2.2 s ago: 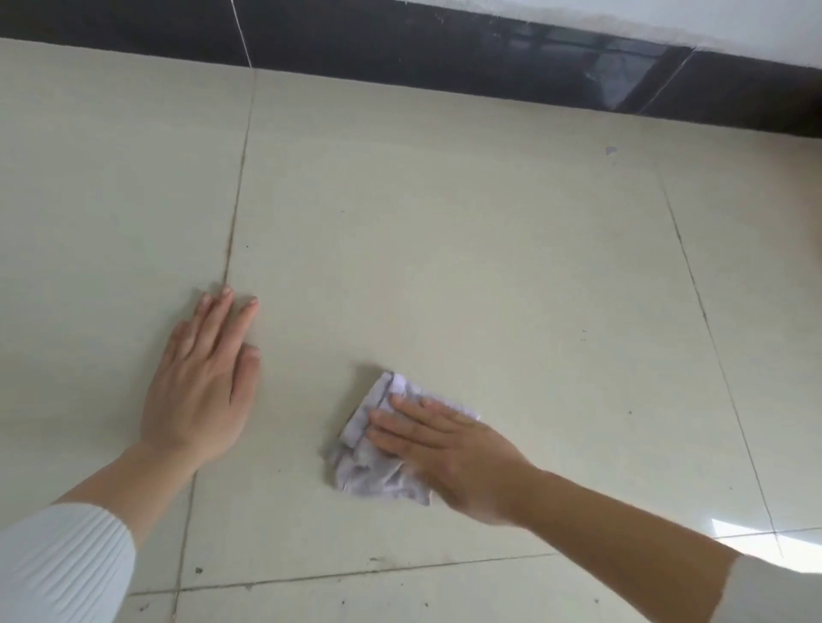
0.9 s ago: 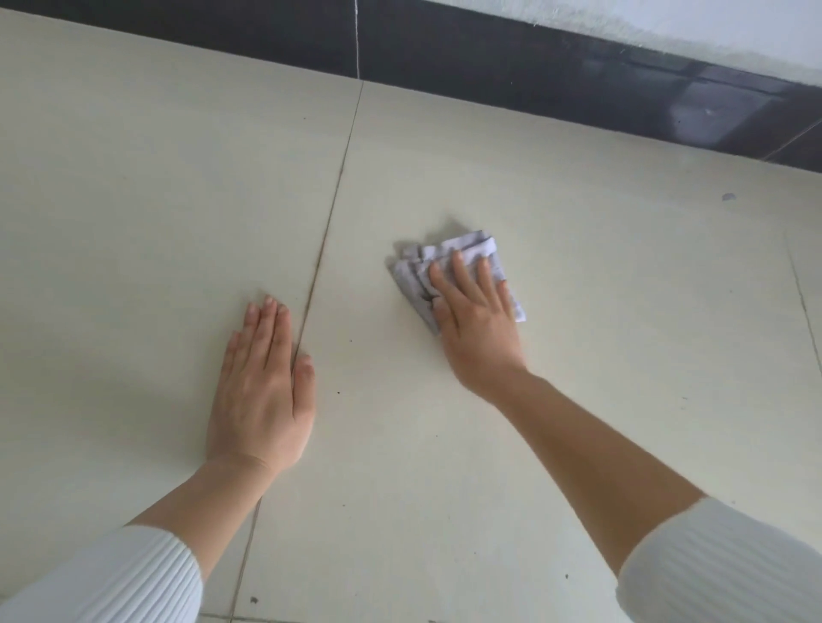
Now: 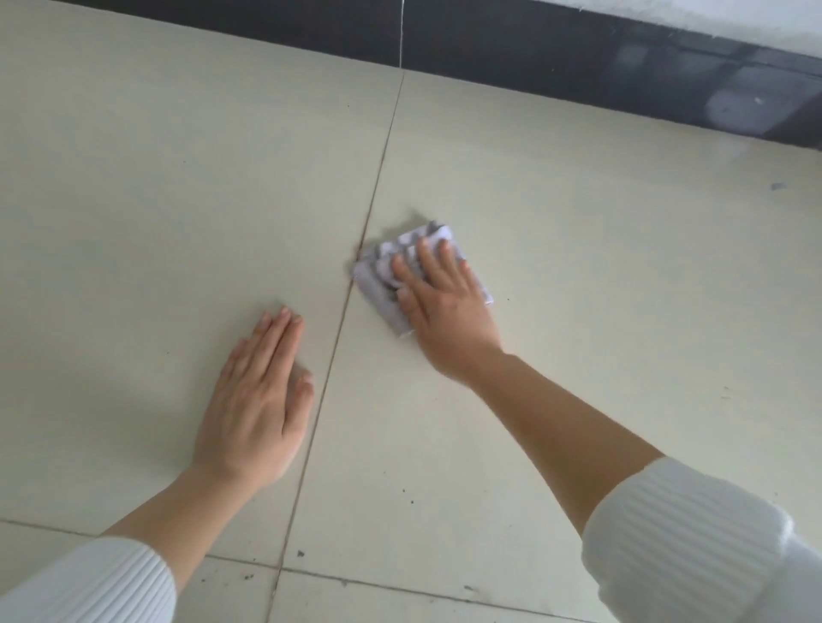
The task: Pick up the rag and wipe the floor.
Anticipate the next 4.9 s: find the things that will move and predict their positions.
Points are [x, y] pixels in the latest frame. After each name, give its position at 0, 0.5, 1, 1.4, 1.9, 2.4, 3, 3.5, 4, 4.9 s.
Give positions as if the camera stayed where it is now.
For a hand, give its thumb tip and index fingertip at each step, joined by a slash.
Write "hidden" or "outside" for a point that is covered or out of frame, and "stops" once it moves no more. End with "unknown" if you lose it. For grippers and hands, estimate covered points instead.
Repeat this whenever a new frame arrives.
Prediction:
light purple rag: [417, 276] [583, 340] outside [655, 424] outside [490, 385] [509, 321] [362, 194] [453, 197] [462, 395]
left hand: [302, 371]/[294, 322] [324, 385]/[295, 324] [338, 417]/[310, 354] [329, 491]/[310, 403] [330, 487]/[314, 404] [263, 471]/[221, 394] [204, 390]/[166, 328] [209, 330]/[190, 277] stops
right hand: [404, 286]/[398, 253] [600, 364]/[581, 320] outside [660, 451]/[662, 400] outside [482, 415]/[479, 370] [516, 347]/[511, 300] [352, 202]/[359, 173] [452, 215]/[463, 185] [471, 434]/[473, 379]

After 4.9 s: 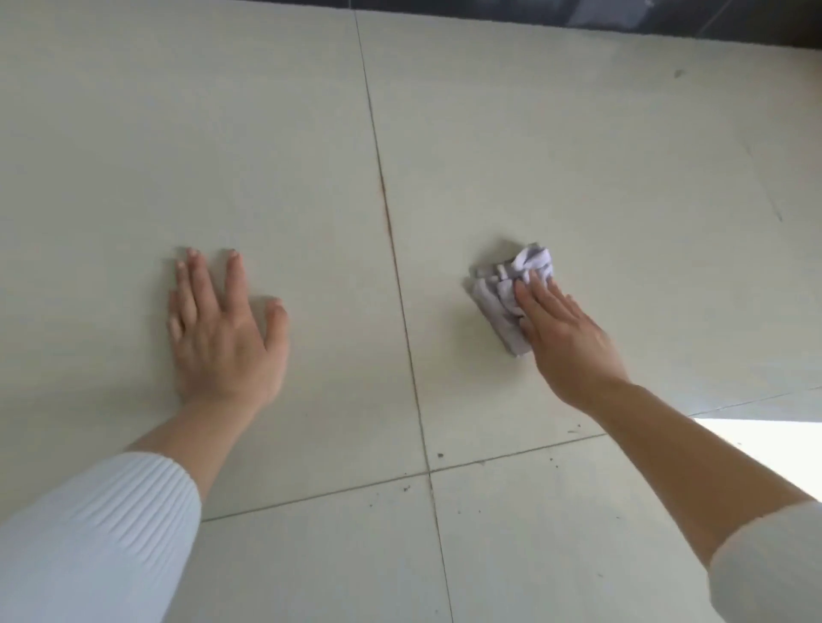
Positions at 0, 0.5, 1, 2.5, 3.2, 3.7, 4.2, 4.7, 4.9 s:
light purple rag: [514, 294] [586, 375] [558, 495] outside [428, 375] [325, 459] [208, 481] [423, 273] [366, 250]
left hand: [273, 306]/[229, 257] [304, 379]/[247, 324] outside/[290, 531] [171, 602]/[133, 530] [116, 573]/[52, 516] [96, 582]/[50, 517] [68, 582]/[54, 519] outside outside
right hand: [531, 322]/[519, 279] [589, 400]/[584, 364] [601, 524]/[565, 476] outside [417, 395]/[407, 350] [371, 474]/[335, 440] [230, 521]/[192, 486] [427, 289]/[429, 250] [353, 263]/[362, 231]

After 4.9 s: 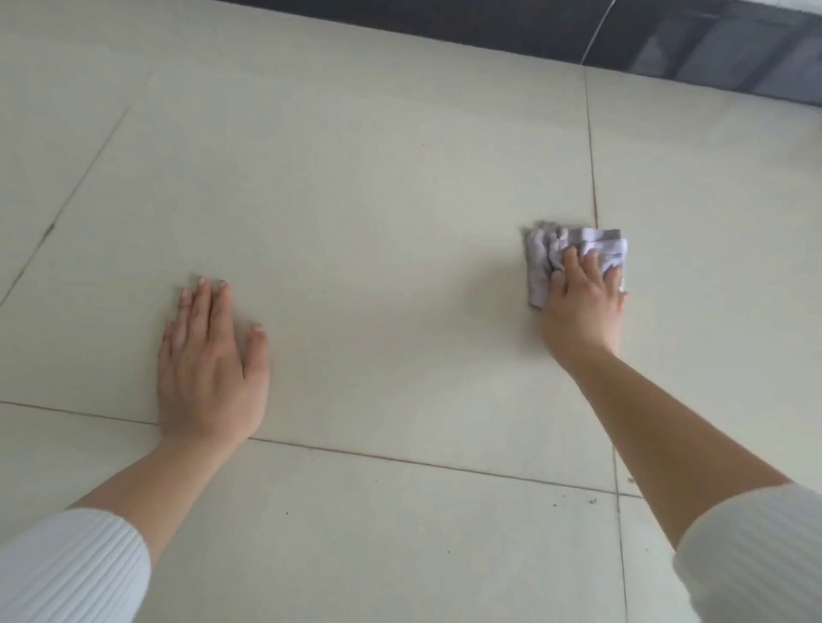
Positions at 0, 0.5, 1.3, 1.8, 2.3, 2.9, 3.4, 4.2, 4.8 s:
light purple rag: [574, 263] [511, 251] [490, 187] [346, 197] [329, 128] [300, 271] [482, 414] [425, 513] [462, 608]
left hand: [252, 329]/[218, 289] [251, 330]/[216, 290] [252, 329]/[216, 291] [253, 330]/[220, 290] [255, 334]/[220, 293] [250, 329]/[223, 293] [247, 382]/[232, 341] [231, 550]/[203, 485] [328, 611]/[279, 529]
right hand: [563, 272]/[570, 247] [523, 274]/[516, 242] [486, 201]/[491, 171] [344, 227]/[335, 200] [325, 137]/[321, 116] [309, 298]/[283, 272] [503, 451]/[472, 405] [486, 575]/[424, 519] outside/[447, 622]

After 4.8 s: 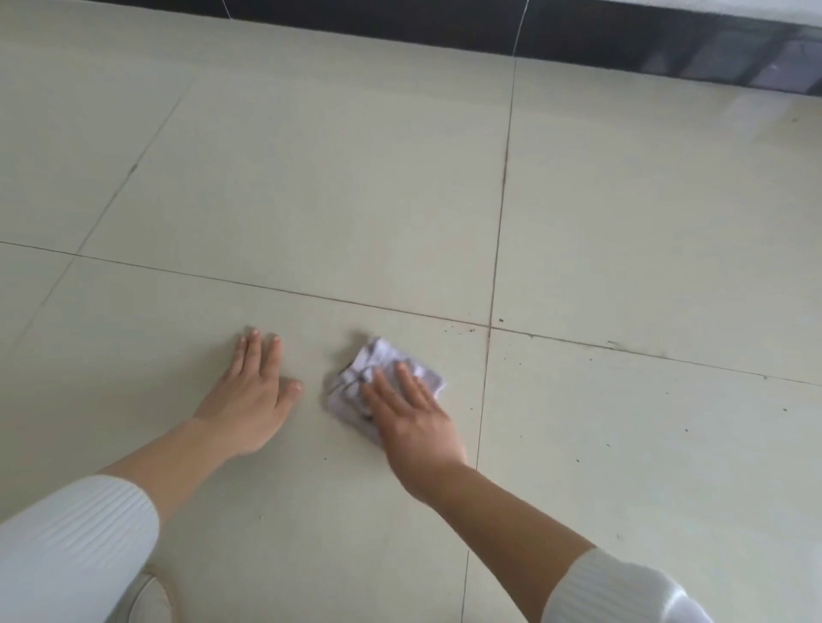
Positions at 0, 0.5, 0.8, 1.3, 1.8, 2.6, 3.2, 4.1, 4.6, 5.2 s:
light purple rag: [381, 390] [603, 353] [392, 432] [513, 327] [276, 395] [194, 381] [155, 311] [211, 190] [405, 126] [304, 108]
left hand: [295, 379]/[268, 335] [291, 367]/[280, 319] [298, 379]/[287, 327] [235, 402]/[234, 345] [196, 350]/[193, 309] [122, 282]/[126, 252] [109, 261]/[106, 233] [107, 208]/[91, 198] [132, 190]/[98, 190] [130, 187]/[96, 188]
right hand: [397, 444]/[371, 398] [607, 385]/[606, 340] [392, 478]/[376, 430] [515, 355]/[516, 309] [316, 435]/[278, 402] [222, 391]/[210, 380] [159, 354]/[151, 319] [210, 202]/[214, 185] [391, 133]/[413, 123] [301, 123]/[305, 105]

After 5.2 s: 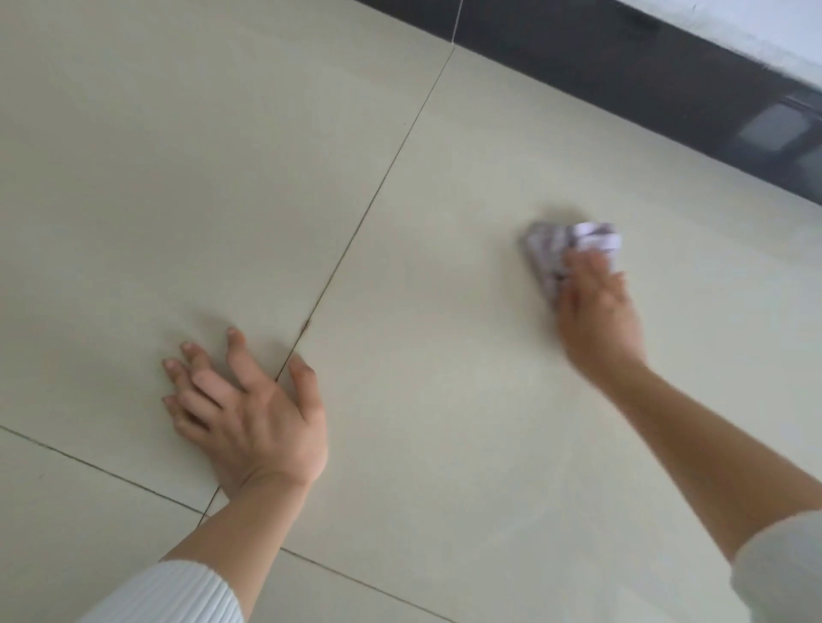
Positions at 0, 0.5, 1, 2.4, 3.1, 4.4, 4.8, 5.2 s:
light purple rag: [572, 257] [351, 209] [387, 174] [545, 465] outside outside [286, 382] outside
left hand: [294, 362]/[230, 338] [296, 362]/[232, 338] [297, 364]/[233, 340] outside/[130, 597] outside/[138, 587] outside outside outside
right hand: [565, 282]/[568, 245] [366, 240]/[347, 194] [396, 202]/[380, 161] [546, 516]/[547, 440] outside/[572, 612] outside [285, 416]/[285, 360] outside

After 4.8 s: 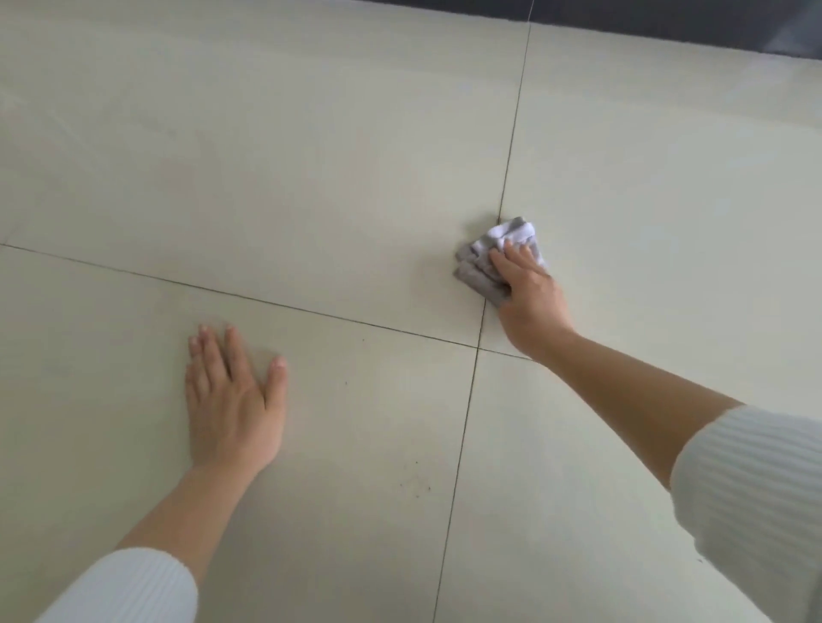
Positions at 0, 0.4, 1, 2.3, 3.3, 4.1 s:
light purple rag: [500, 258] [354, 495] [354, 333] [642, 185] [485, 89] [661, 187]
left hand: [274, 363]/[224, 335] [278, 359]/[230, 327] [279, 361]/[234, 332] [369, 240]/[301, 211] [396, 252]/[298, 204] [398, 256]/[303, 206]
right hand: [506, 281]/[493, 246] [392, 519]/[348, 507] [396, 367]/[339, 333] [638, 220]/[645, 178] [492, 117]/[482, 84] [676, 227]/[661, 180]

